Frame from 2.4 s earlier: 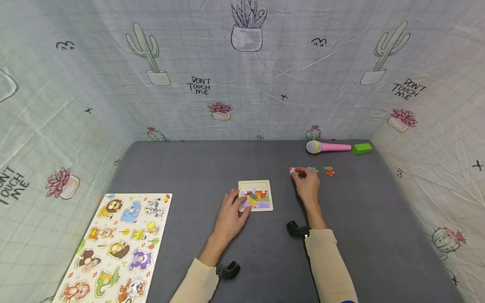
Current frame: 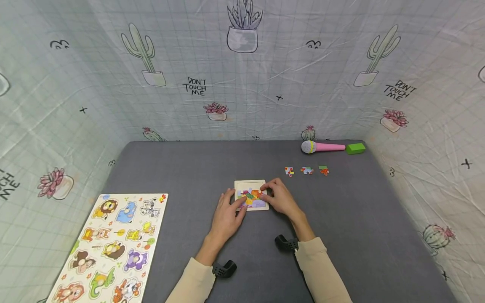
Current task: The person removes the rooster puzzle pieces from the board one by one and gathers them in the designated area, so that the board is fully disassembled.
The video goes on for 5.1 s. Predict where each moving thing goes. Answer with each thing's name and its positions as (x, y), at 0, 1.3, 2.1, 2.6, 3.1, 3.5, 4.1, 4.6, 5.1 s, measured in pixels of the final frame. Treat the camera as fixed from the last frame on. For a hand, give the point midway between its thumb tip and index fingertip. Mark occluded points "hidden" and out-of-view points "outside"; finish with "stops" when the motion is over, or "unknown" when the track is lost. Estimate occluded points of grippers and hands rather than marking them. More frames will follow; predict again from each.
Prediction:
orange and red puzzle piece: (257, 194) (258, 194) (259, 194) (259, 195) (258, 195) (259, 195) (259, 194) (260, 193) (272, 188)
right hand: (259, 194) (260, 195) (262, 194) (263, 195) (262, 195) (262, 194) (263, 193) (264, 192) (274, 188)

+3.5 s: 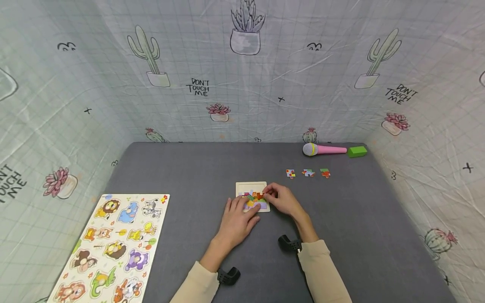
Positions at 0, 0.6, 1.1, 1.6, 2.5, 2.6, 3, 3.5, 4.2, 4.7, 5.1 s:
orange and red puzzle piece: (259, 196) (259, 195) (260, 194) (272, 189) (301, 185) (304, 184) (315, 183) (325, 184) (328, 186) stops
right hand: (262, 195) (263, 194) (264, 193) (275, 189) (304, 185) (308, 184) (319, 183) (331, 183) (334, 186) stops

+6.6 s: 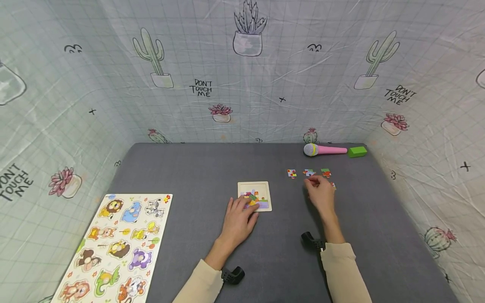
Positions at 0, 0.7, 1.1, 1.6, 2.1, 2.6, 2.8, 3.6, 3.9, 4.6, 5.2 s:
green, yellow and blue puzzle piece: (253, 197) (253, 197) (253, 197) (253, 197) (253, 197) (253, 197) (253, 197) (254, 195) (253, 195) (257, 193) (272, 186)
right hand: (306, 180) (284, 185) (273, 191) (264, 199) (262, 200) (256, 196) (256, 196) (256, 195) (255, 195) (258, 190) (274, 186)

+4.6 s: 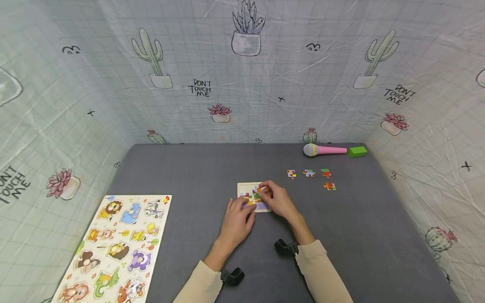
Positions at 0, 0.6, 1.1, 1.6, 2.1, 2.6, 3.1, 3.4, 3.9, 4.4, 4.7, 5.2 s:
green, yellow and blue puzzle piece: (257, 194) (272, 186) (288, 182) (303, 181) (313, 182) stops
right hand: (258, 191) (274, 186) (290, 182) (306, 180) (316, 182) (317, 184) (315, 185) (315, 183) (305, 175) (284, 176) (273, 180) (259, 189)

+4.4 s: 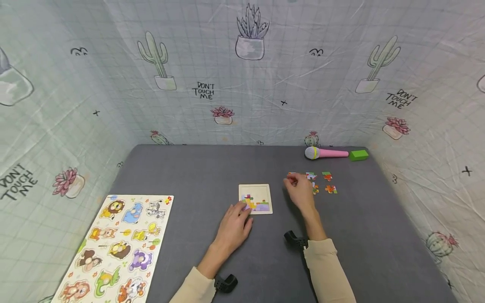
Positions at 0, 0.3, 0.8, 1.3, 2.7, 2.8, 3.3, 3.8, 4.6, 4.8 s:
right hand: (285, 179) (274, 183) (259, 191) (252, 197) stops

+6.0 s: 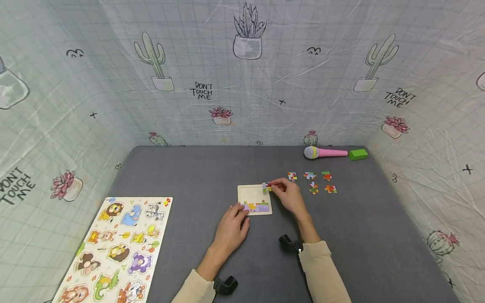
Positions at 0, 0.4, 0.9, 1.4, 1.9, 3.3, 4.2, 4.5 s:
lavender, maroon and green puzzle piece: (267, 187) (282, 183) (293, 186) (295, 188) (295, 189) hidden (295, 189) (295, 189)
right hand: (270, 186) (285, 183) (297, 185) (298, 187) (297, 188) (282, 188) (262, 205) (262, 208)

